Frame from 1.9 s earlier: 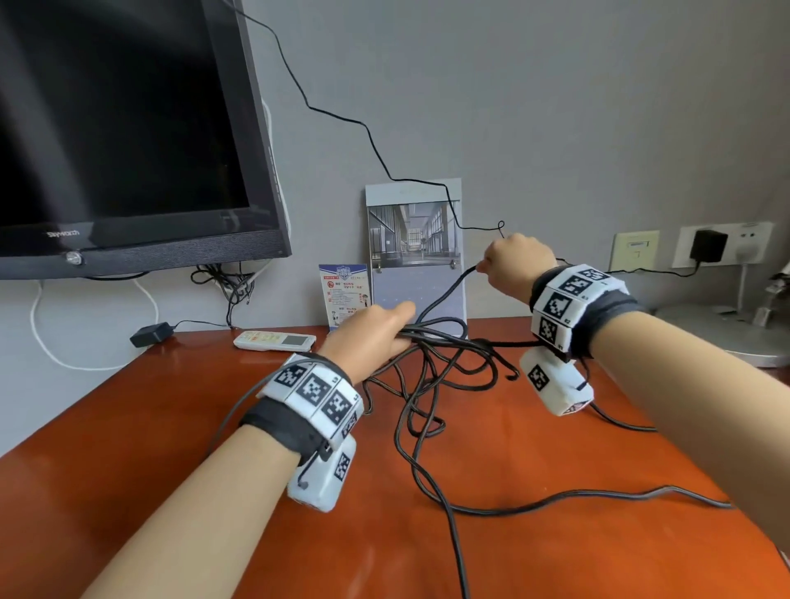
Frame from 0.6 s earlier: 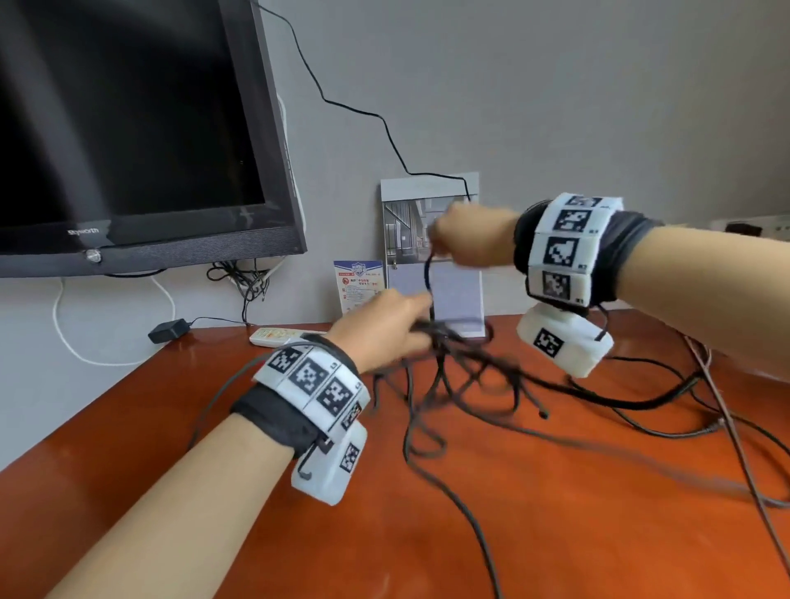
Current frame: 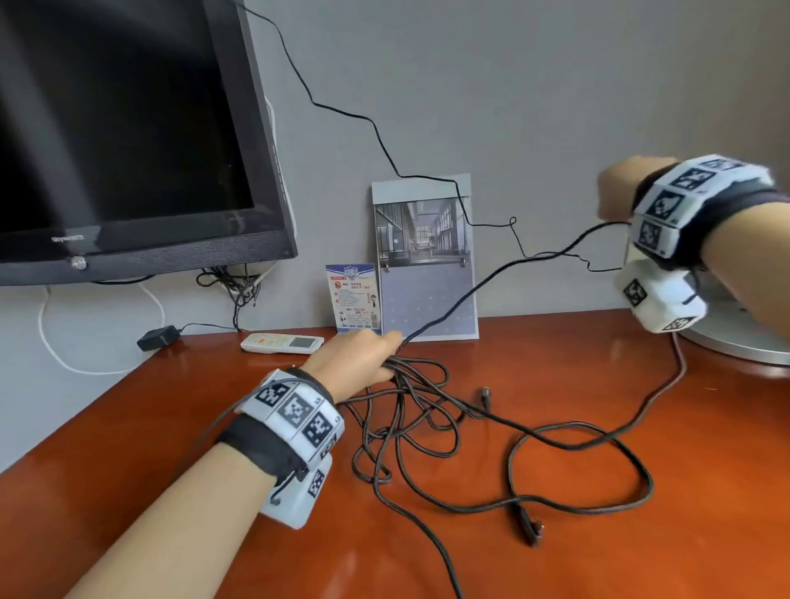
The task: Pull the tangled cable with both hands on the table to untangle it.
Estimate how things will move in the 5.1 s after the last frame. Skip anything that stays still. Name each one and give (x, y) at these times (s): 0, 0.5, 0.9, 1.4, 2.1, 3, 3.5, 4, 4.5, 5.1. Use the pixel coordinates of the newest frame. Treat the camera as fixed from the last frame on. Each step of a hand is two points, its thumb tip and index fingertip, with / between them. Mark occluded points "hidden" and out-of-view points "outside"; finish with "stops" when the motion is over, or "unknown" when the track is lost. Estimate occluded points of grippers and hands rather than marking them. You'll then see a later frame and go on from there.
tangled black cable: (413, 389) (430, 379) (428, 375) (414, 391) (428, 372) (429, 361) (458, 366) (441, 358) (437, 361) (426, 348)
left hand: (392, 366)/(387, 345) (410, 347)/(420, 317) (412, 349)/(415, 321) (398, 364)/(394, 339) (403, 337)/(403, 314) (383, 373)/(393, 330) (408, 356)/(429, 328) (375, 345)/(405, 316) (384, 335)/(407, 320) (382, 322)/(393, 309)
right hand: (609, 205)/(620, 206) (434, 338)/(406, 325) (417, 320)/(410, 321) (556, 182)/(562, 179) (498, 305)/(461, 276) (542, 210)/(529, 209) (487, 207)/(484, 222) (559, 266)/(565, 262) (431, 326)/(408, 328) (448, 295)/(440, 297)

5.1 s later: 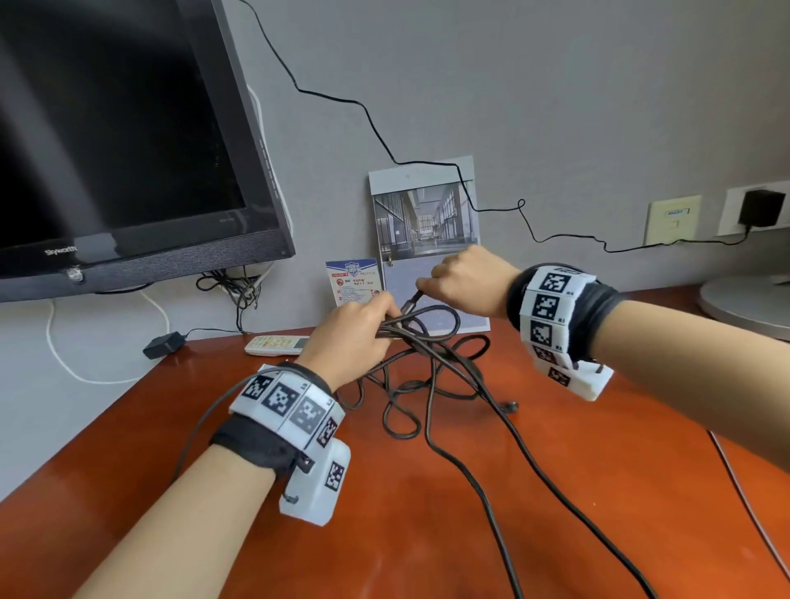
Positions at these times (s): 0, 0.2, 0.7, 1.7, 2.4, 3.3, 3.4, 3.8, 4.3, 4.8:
tangled black cable: (432, 348) (434, 371) (407, 331) (414, 356) (432, 364) (447, 386) (445, 388) (445, 394) (449, 395) (453, 392)
left hand: (383, 323)/(394, 308) (379, 344)/(402, 326) (360, 318)/(362, 303) (368, 362)/(391, 344) (393, 325)/(400, 322) (392, 337)/(394, 336) (387, 340)/(388, 339) (389, 345)/(388, 343) (388, 350)/(387, 347) (373, 353)/(370, 351)
right hand: (453, 290)/(445, 292) (460, 268)/(464, 269) (510, 342)/(522, 351) (552, 197)/(521, 202) (470, 285)/(468, 288) (466, 215)/(475, 233) (463, 212)/(465, 244) (487, 195)/(468, 214) (520, 170)/(520, 204) (649, 176)/(653, 199)

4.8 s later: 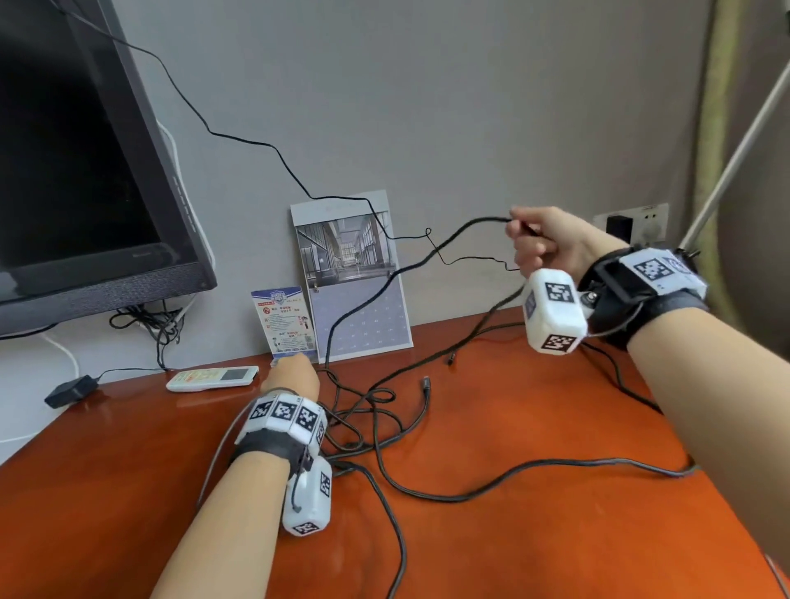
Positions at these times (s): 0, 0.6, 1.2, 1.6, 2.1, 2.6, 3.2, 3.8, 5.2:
tangled black cable: (368, 405) (364, 425) (374, 419) (369, 424) (366, 434) (364, 434) (354, 433) (360, 431) (366, 431)
left hand: (296, 377)/(295, 375) (306, 372)/(305, 380) (332, 344)/(339, 348) (322, 363)/(336, 361) (310, 380)/(317, 377) (307, 373)/(313, 370) (312, 367)/(326, 361) (313, 374)/(325, 369) (314, 360)/(330, 357)
right hand: (508, 210)/(506, 229) (581, 326)/(579, 338) (382, 374)/(363, 368) (356, 326)/(356, 321) (499, 199)/(501, 208) (581, 262)/(591, 253) (372, 372)/(340, 374) (364, 290)/(363, 290) (513, 313)/(502, 278)

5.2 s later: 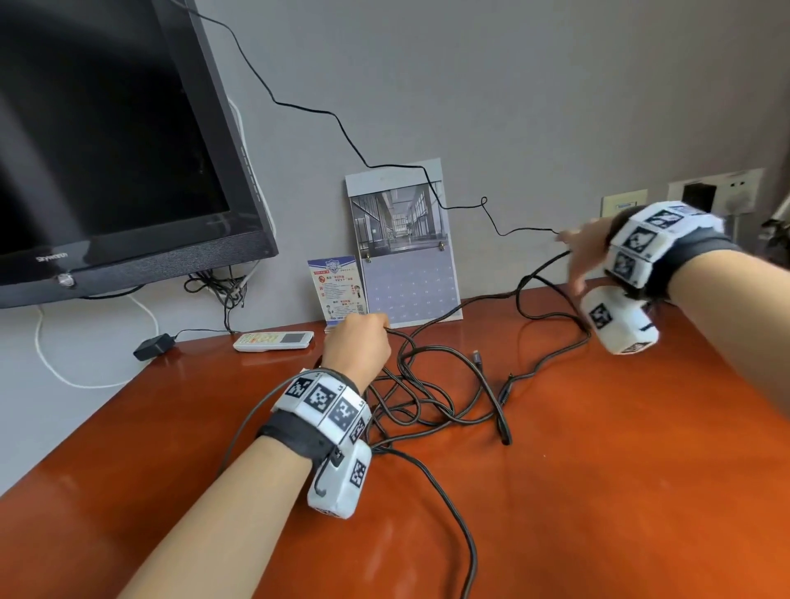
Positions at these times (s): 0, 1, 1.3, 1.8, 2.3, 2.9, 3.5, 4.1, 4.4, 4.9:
tangled black cable: (420, 393) (421, 390) (424, 376) (424, 407) (400, 369) (336, 283) (354, 258) (410, 241) (400, 238) (356, 216)
left hand: (373, 323)/(387, 321) (389, 331)/(398, 331) (390, 321)/(405, 318) (396, 332)/(413, 331) (363, 273)/(384, 275) (230, 239)/(254, 228) (293, 198)/(301, 172) (357, 197)/(367, 195) (396, 179)/(401, 197) (300, 144)/(303, 135)
right hand: (575, 284)/(564, 248) (415, 278)/(416, 280) (486, 216)/(480, 221) (597, 224)/(613, 225) (452, 292)/(472, 321) (608, 233)/(595, 242) (406, 288)/(417, 275) (417, 173)/(418, 176) (399, 148)/(395, 151) (458, 230)/(417, 243)

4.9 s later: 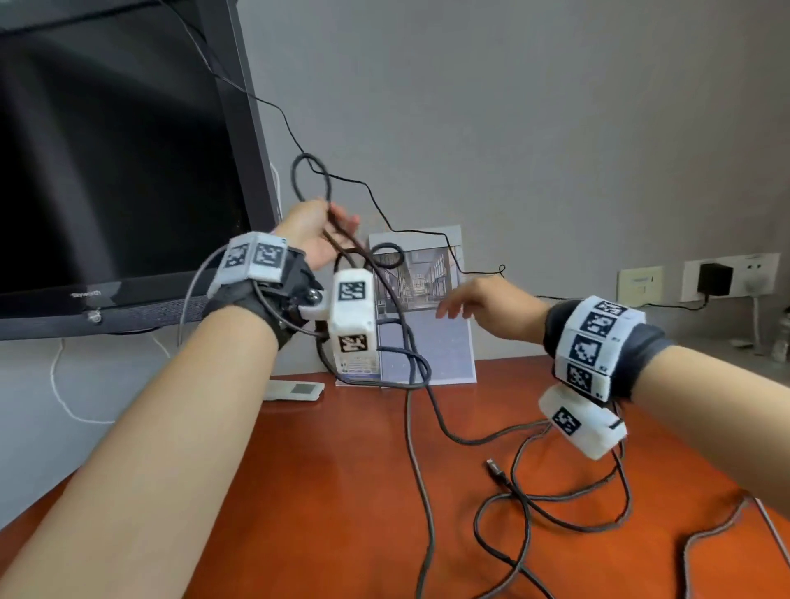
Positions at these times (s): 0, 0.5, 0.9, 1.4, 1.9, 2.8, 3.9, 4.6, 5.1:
tangled black cable: (380, 282) (373, 292) (393, 292) (406, 289) (449, 283) (451, 279) (475, 319) (391, 347) (344, 363)
left hand: (334, 213)/(339, 208) (304, 228)/(310, 213) (339, 209)/(354, 219) (366, 203)/(365, 203) (361, 225)/(365, 229) (372, 265)/(376, 255) (461, 225)/(421, 231) unknown
right hand: (478, 301)/(438, 310) (416, 321)/(423, 329) (430, 290)/(438, 273) (432, 299)/(420, 300) (519, 299)/(491, 293) (502, 257)/(512, 265) (460, 255)/(466, 262) unknown

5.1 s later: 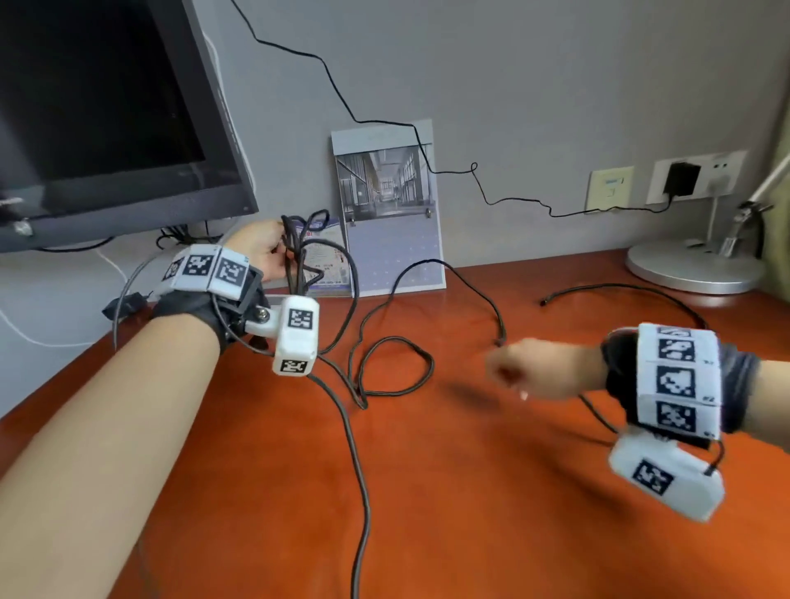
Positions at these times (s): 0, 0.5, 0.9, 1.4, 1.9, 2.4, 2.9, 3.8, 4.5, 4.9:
tangled black cable: (309, 262) (302, 247) (320, 221) (264, 227) (296, 229) (309, 219) (332, 189) (360, 179) (381, 199) (393, 197)
left hand: (293, 237)/(302, 231) (283, 215)/(287, 214) (319, 173)/(327, 170) (253, 184)/(257, 182) (278, 194)/(282, 195) (287, 186)/(294, 180) (313, 164)/(314, 153) (341, 197)/(365, 218) (327, 199)/(356, 224) (394, 189)/(411, 223)
right hand: (528, 374)/(513, 379) (556, 291)/(565, 276) (341, 352)/(303, 325) (449, 340)/(454, 319) (549, 264)/(570, 278) (496, 255)/(498, 252) (378, 288)/(376, 304) (425, 245)/(417, 251) (423, 239)/(418, 237) (403, 236)/(386, 245)

